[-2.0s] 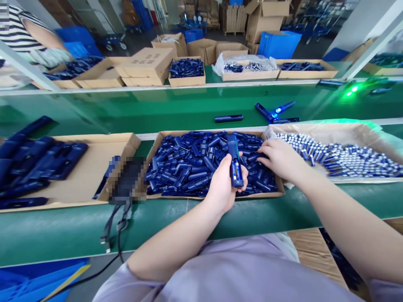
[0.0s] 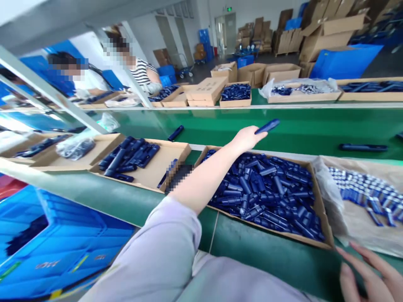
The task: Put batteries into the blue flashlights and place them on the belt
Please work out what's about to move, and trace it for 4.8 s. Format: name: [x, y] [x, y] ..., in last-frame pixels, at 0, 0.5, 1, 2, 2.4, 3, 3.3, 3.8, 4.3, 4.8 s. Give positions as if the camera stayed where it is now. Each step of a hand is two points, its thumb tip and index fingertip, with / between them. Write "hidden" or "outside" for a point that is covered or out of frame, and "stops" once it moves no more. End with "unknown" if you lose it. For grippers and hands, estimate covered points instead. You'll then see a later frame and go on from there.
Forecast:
blue flashlight: [267, 127] [380, 173] stops
blue flashlight: [176, 133] hidden hidden [278, 222] [281, 228] [280, 216] [277, 221] [282, 214] [278, 211] [277, 209]
blue and silver battery: hidden hidden [372, 204] [283, 236] [286, 241] [281, 233] [267, 228] [282, 227] [281, 223] hidden
blue and silver battery: hidden hidden hidden hidden hidden hidden hidden [300, 228] [291, 249] [292, 228]

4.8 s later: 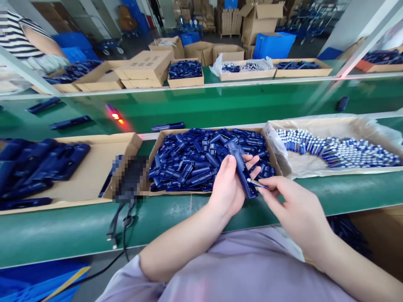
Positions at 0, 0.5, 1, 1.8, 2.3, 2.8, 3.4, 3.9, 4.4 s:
blue flashlight: [242, 170] [240, 171] [246, 184] [255, 190] [251, 185] [239, 169] [244, 170] [247, 169] [248, 170]
blue and silver battery: [256, 183] [242, 180] [240, 190] hidden hidden hidden hidden hidden hidden
blue and silver battery: hidden hidden hidden [259, 194] [253, 194] [241, 178] [245, 177] hidden hidden
left hand: [234, 156]/[241, 155] [233, 155]/[243, 160] [250, 165]/[256, 176] [253, 167]/[254, 161] [247, 164]/[248, 158] [233, 150]/[241, 158] [241, 157]/[247, 162] [247, 158]/[253, 160] [247, 159]/[252, 155]
right hand: [264, 188]/[261, 185] [288, 159]/[281, 156] [304, 151]/[304, 153] [264, 194]/[259, 188] [259, 199]/[252, 185] [263, 161]/[263, 161] [252, 181]/[247, 173] [254, 183]/[246, 175] [253, 183]/[247, 178]

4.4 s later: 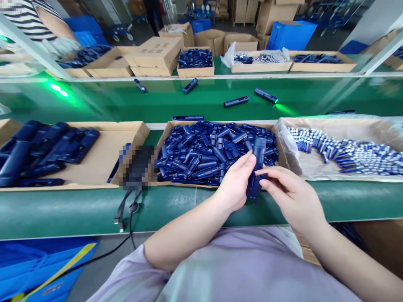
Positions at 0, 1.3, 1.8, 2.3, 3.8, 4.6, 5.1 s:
blue flashlight: [256, 167] [302, 125] [319, 19] outside stops
blue flashlight: [188, 118] [188, 118] [188, 118] [293, 103] [263, 157] [267, 156] [260, 153]
blue battery cover: [257, 183] [289, 154] hidden hidden hidden hidden hidden
blue and silver battery: hidden hidden hidden hidden [270, 173] [267, 166] [258, 169]
left hand: [258, 155]/[262, 152] [302, 138]/[293, 139] [228, 97]/[224, 98] [271, 118]/[270, 115] [257, 149]/[266, 152] [256, 149]/[271, 152] [250, 147]/[263, 148]
right hand: [262, 180]/[256, 175] [280, 159]/[262, 155] [330, 165]/[321, 164] [318, 153]/[317, 157] [279, 190]/[275, 172] [275, 177]/[272, 173] [265, 178]/[257, 174]

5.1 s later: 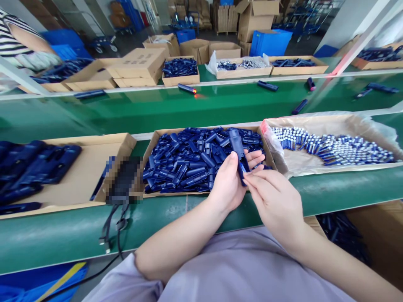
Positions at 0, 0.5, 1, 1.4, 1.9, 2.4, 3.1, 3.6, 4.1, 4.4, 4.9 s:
blue flashlight: [240, 157] [239, 156] [252, 161] [251, 159] [254, 161] [252, 160] [255, 168] [253, 168] [245, 164] [237, 161] [224, 150]
blue and silver battery: hidden hidden hidden [306, 146] [260, 170] [249, 167] [253, 178] hidden hidden hidden hidden
blue and silver battery: hidden hidden hidden hidden hidden hidden [289, 158] [256, 180] [249, 179] [246, 171] hidden
left hand: [235, 151]/[248, 151] [235, 153]/[250, 155] [242, 154]/[257, 161] [243, 154]/[255, 158] [248, 157]/[256, 161] [243, 155]/[260, 160] [250, 155]/[265, 170] [252, 156]/[260, 168] [244, 153]/[255, 160] [235, 149]/[251, 155] [237, 153]/[238, 147]
right hand: [250, 180]/[243, 177] [241, 198]/[237, 172] [308, 149]/[312, 150] [304, 151]/[305, 153] [268, 173]/[265, 173] [300, 144]/[296, 142] [288, 157]/[286, 145] [266, 187]/[257, 169] [259, 192]/[248, 174] [271, 172]/[256, 155] [238, 150]/[236, 151]

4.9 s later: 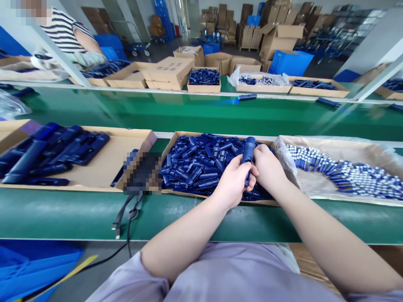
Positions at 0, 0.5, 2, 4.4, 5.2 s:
blue flashlight: [247, 160] [244, 156] [266, 169] [269, 105] [269, 105]
blue flashlight: hidden hidden hidden [197, 81] [276, 171]
left hand: [253, 164]/[254, 159] [247, 154]/[250, 154] [264, 167]/[267, 172] [192, 85]/[188, 95] [284, 162]/[284, 165]
right hand: [252, 161]/[249, 161] [249, 159]/[245, 156] [266, 176]/[259, 173] [292, 209]/[297, 200] [331, 171]/[324, 172]

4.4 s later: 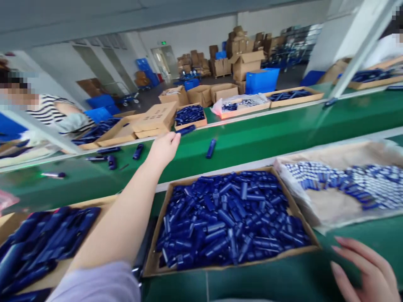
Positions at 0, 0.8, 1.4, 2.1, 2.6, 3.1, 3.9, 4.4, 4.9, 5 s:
blue flashlight: [184, 131] [293, 214] [285, 224] [285, 220] [284, 219] [280, 216] [280, 215] [288, 217] [300, 226] [300, 226]
blue and silver battery: hidden hidden hidden [327, 189] [294, 233] [289, 234] [281, 228] hidden hidden hidden
blue and silver battery: hidden hidden hidden hidden hidden hidden hidden [329, 214] [307, 234] [307, 232]
left hand: [180, 136]/[179, 144] [299, 203]/[301, 203] [283, 203]/[297, 214] [275, 200]/[295, 209] [273, 199]/[292, 207] [270, 198]/[289, 206] [269, 197]/[291, 206] [273, 199]/[289, 206] [299, 211]/[297, 216] [298, 210]/[297, 213]
right hand: [331, 257]/[332, 246] [354, 193]/[346, 192] [341, 195]/[341, 185] [332, 200]/[328, 198] [300, 242]/[296, 239] [295, 243]/[291, 235] [341, 188]/[338, 188] [329, 223]/[337, 229] [317, 248]/[341, 260] [311, 246]/[340, 260]

